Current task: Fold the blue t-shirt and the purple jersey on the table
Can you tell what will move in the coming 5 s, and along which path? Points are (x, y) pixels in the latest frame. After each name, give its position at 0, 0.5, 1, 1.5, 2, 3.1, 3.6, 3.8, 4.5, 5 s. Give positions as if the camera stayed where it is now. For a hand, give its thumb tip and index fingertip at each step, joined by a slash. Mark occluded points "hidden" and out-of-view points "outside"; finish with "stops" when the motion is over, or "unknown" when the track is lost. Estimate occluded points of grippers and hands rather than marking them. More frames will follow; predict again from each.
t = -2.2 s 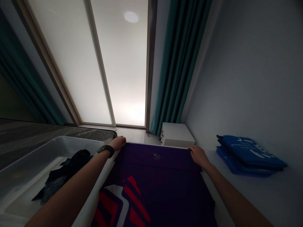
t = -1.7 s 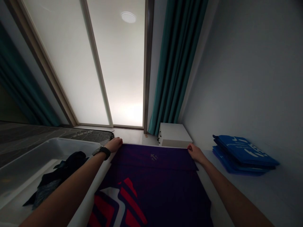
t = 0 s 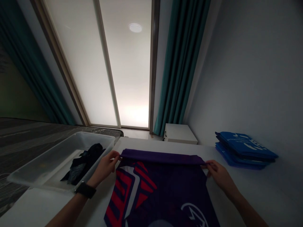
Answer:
left hand: (121, 155)/(120, 158) (121, 164)/(120, 166) (120, 163)/(121, 162) (119, 162)/(120, 162) (119, 163)/(119, 163) (116, 161)/(118, 160) (122, 151)/(123, 152) stops
right hand: (206, 164)/(205, 164) (204, 172)/(206, 173) (206, 175)/(203, 169) (206, 177)/(203, 171) (205, 179)/(202, 174) (204, 175)/(201, 171) (199, 161)/(198, 162) (198, 159)/(198, 161) (199, 158)/(196, 157) (198, 158)/(195, 157)

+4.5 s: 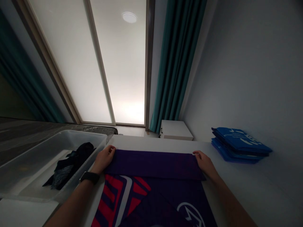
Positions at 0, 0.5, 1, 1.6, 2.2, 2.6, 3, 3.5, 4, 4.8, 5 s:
purple jersey: (154, 189) (154, 189) (154, 190) (156, 192) (156, 193) (155, 193) (155, 193) (157, 189) (159, 184) stops
left hand: (115, 149)/(115, 150) (115, 151)/(117, 151) (114, 150)/(115, 150) (109, 160)/(111, 157) (110, 162)/(111, 158) (109, 162)/(110, 160) (110, 163)/(112, 162) (116, 157)/(118, 157) (119, 153)/(121, 153) (118, 158)/(121, 154) (118, 159)/(121, 155)
right hand: (196, 154)/(193, 154) (194, 155)/(191, 154) (194, 156)/(192, 154) (196, 163)/(192, 158) (198, 168)/(194, 162) (197, 167)/(194, 162) (175, 166)/(174, 158) (173, 162)/(176, 152) (171, 162)/(172, 152) unknown

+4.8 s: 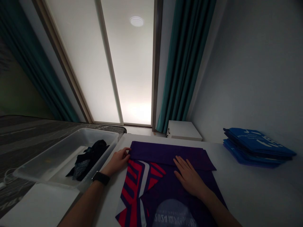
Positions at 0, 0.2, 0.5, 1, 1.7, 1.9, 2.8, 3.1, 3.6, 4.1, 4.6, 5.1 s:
left hand: (130, 155)/(132, 152) (130, 156)/(132, 152) (129, 154)/(131, 152) (129, 153)/(131, 153) (128, 153)/(130, 153) (129, 153)/(131, 152) (169, 155)/(168, 147) (169, 155)/(168, 146) (169, 155)/(168, 147) (151, 153)/(150, 145) (144, 151)/(142, 144) (165, 153)/(167, 146)

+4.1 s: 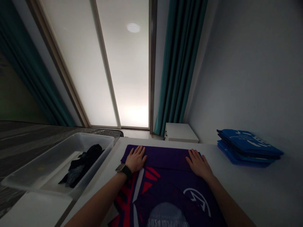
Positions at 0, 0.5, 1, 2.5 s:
left hand: (147, 156)/(146, 148) (140, 155)/(139, 147) (161, 156)/(163, 148) (140, 154)/(140, 147)
right hand: (187, 158)/(190, 151) (189, 157)/(191, 151) (163, 156)/(162, 148) (187, 157)/(188, 150)

